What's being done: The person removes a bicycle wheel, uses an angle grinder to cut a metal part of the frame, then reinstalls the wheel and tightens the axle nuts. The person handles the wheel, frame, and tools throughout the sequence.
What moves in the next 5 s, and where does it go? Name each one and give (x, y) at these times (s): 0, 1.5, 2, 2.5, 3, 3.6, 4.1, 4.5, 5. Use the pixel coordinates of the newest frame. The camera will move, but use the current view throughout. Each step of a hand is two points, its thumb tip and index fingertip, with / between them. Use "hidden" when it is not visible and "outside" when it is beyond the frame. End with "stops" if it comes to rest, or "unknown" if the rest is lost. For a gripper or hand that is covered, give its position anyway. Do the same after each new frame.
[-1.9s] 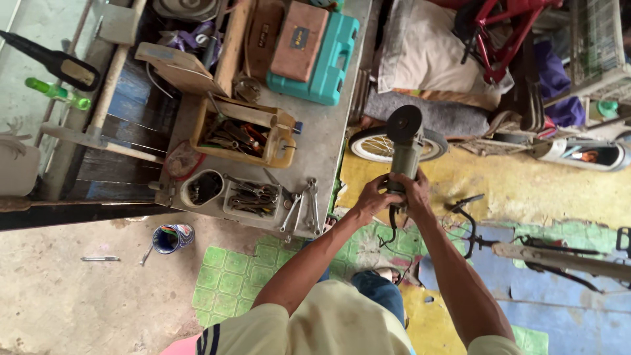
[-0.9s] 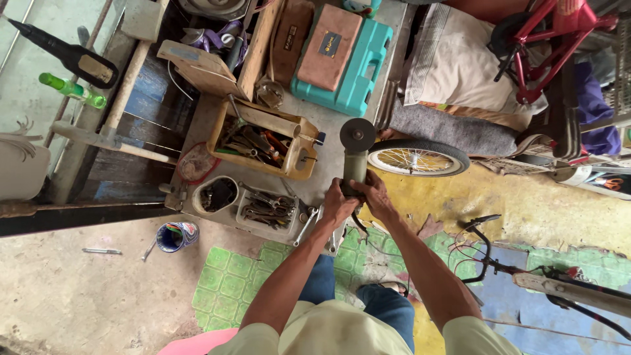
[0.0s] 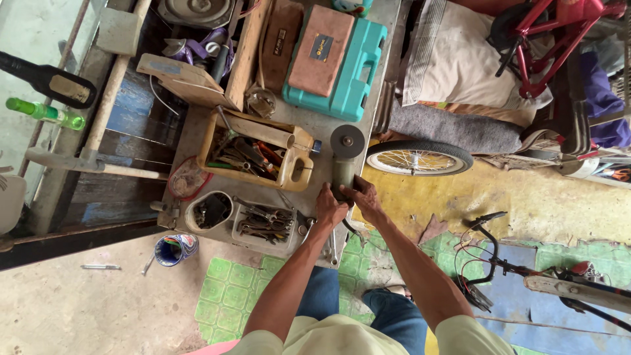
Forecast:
angle grinder with black disc: (344, 166) (327, 169) (321, 167) (319, 162) (319, 159) (327, 158) (332, 159) stops
white-rimmed bicycle wheel: (417, 159) (417, 159) (412, 158) (410, 162) (413, 189) (449, 224) (476, 236) (495, 251) (511, 257)
left hand: (354, 200)/(331, 182) (339, 187)/(311, 174) (335, 183)/(309, 177) (333, 178)/(307, 172) (333, 172)/(306, 168) (345, 170)/(313, 160) (351, 179)/(311, 157) (353, 182)/(314, 158) (353, 187)/(317, 162)
right hand: (339, 185)/(341, 181) (414, 163)/(427, 153) (425, 168)/(435, 139) (430, 168)/(430, 144) (422, 201)/(426, 189) (457, 230)/(472, 222) (489, 252)/(509, 250) (509, 266)/(529, 265) (526, 277)/(546, 275)

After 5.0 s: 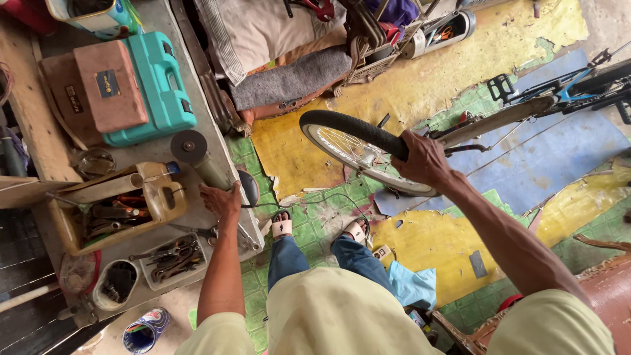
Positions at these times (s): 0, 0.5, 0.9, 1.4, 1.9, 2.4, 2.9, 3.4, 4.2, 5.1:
white-rimmed bicycle wheel: (370, 153) (382, 136) (382, 136) (397, 134) (441, 136) (477, 133) (498, 126) (490, 124) (495, 123) (464, 137)
left hand: (241, 178)/(195, 178) (238, 177)/(193, 177) (277, 148)/(236, 133) (361, 142)/(344, 124) (403, 150)/(395, 138) (444, 152)/(447, 135) (463, 146)/(459, 127) (474, 145)/(469, 124) (485, 142)/(483, 122) (503, 103)/(475, 111)
right hand: (396, 159)/(406, 148) (422, 136)/(427, 119) (421, 136)/(424, 123) (434, 134)/(435, 120) (481, 131)/(474, 113) (512, 127)/(509, 107) (465, 160)/(474, 155) (460, 157)/(461, 156) (464, 156)/(462, 155) (457, 152)/(457, 151)

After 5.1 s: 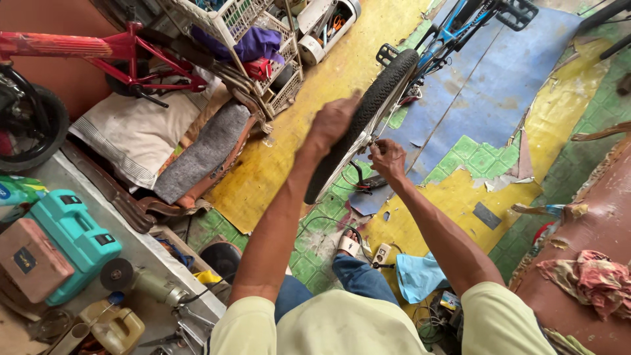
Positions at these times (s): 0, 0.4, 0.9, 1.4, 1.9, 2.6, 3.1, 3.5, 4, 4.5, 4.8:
white-rimmed bicycle wheel: (362, 130) (367, 134) (387, 142) (391, 146) (379, 147) (337, 146) (347, 142) (348, 143) (343, 147) (350, 145) (352, 145)
left hand: (360, 93)/(353, 106) (339, 122)/(341, 118) (359, 127)/(360, 125) (363, 127)/(360, 129) (357, 129)/(354, 130) (322, 128)/(323, 136) (348, 131)/(339, 122) (359, 127)/(350, 123) (335, 136)/(334, 137) (342, 128)/(344, 126) (341, 123)/(341, 125)
right hand: (371, 143)/(374, 140) (377, 146)/(381, 146) (392, 163)/(397, 161) (397, 168)/(401, 166) (390, 161)/(394, 161) (365, 181)/(369, 174) (357, 174)/(364, 165) (354, 167)/(360, 163) (359, 163)/(364, 161) (367, 158)/(361, 165) (371, 160)/(369, 160)

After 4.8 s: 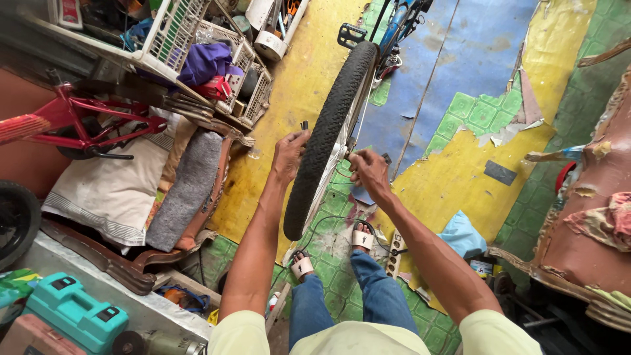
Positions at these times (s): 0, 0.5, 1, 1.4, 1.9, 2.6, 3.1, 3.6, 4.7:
white-rimmed bicycle wheel: (330, 145) (332, 138) (329, 138) (331, 136) (331, 138) (318, 146) (306, 160) (295, 179) (309, 187)
left hand: (311, 126)/(313, 127) (342, 134)/(322, 115) (294, 249)/(278, 229) (275, 196)/(269, 186) (305, 189)/(290, 173) (309, 180)/(283, 171) (284, 233)/(263, 220) (252, 270)/(226, 263) (271, 286)/(247, 279)
right hand: (354, 156)/(352, 156) (358, 160)/(364, 151) (356, 175)/(363, 167) (355, 173)/(362, 163) (357, 170)/(363, 161) (355, 167)/(357, 163) (336, 174)/(337, 163) (332, 199)/(332, 185) (336, 193)/(339, 185)

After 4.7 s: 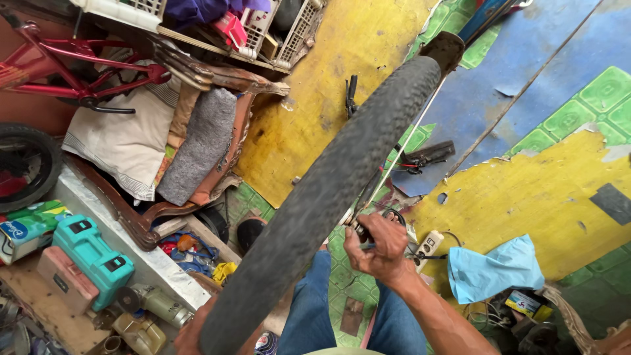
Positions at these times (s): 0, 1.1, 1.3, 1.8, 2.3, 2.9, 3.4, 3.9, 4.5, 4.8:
white-rimmed bicycle wheel: (320, 202) (318, 194) (369, 160) (371, 168) (410, 138) (427, 156) (428, 157) (424, 154) (414, 152) (422, 152)
left hand: (248, 311)/(227, 293) (359, 219)/(333, 175) (354, 214)/(355, 185) (353, 233)/(332, 204) (347, 141)/(349, 130) (378, 138)/(383, 123) (374, 133)/(383, 125) (374, 124)/(373, 135) (363, 126)/(373, 118) (375, 142)/(381, 125)
right hand: (350, 228)/(357, 219) outside/(244, 354) (255, 172)/(298, 213) (457, 141)/(453, 151) (434, 167)/(441, 161) (436, 185)/(440, 176) (445, 185)/(445, 178) (447, 179)/(455, 182) (439, 180)/(444, 168) (439, 181)/(446, 185)

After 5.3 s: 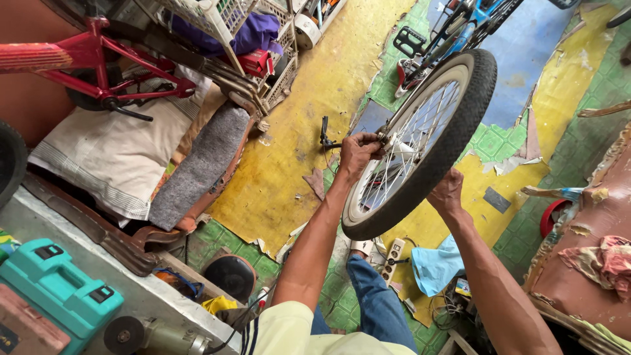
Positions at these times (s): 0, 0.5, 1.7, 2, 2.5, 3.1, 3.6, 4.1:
left hand: (384, 138)/(385, 133) (382, 138)/(384, 136) (390, 117)/(371, 138) (383, 139)/(384, 132) (381, 132)/(383, 128) (383, 136)/(383, 132) stops
right hand: (423, 171)/(422, 171) (421, 173)/(424, 175) (419, 172)/(423, 172) (419, 172)/(421, 173) (432, 166)/(428, 170) (420, 172)/(424, 173) (447, 163)/(432, 165) (446, 165)/(434, 169)

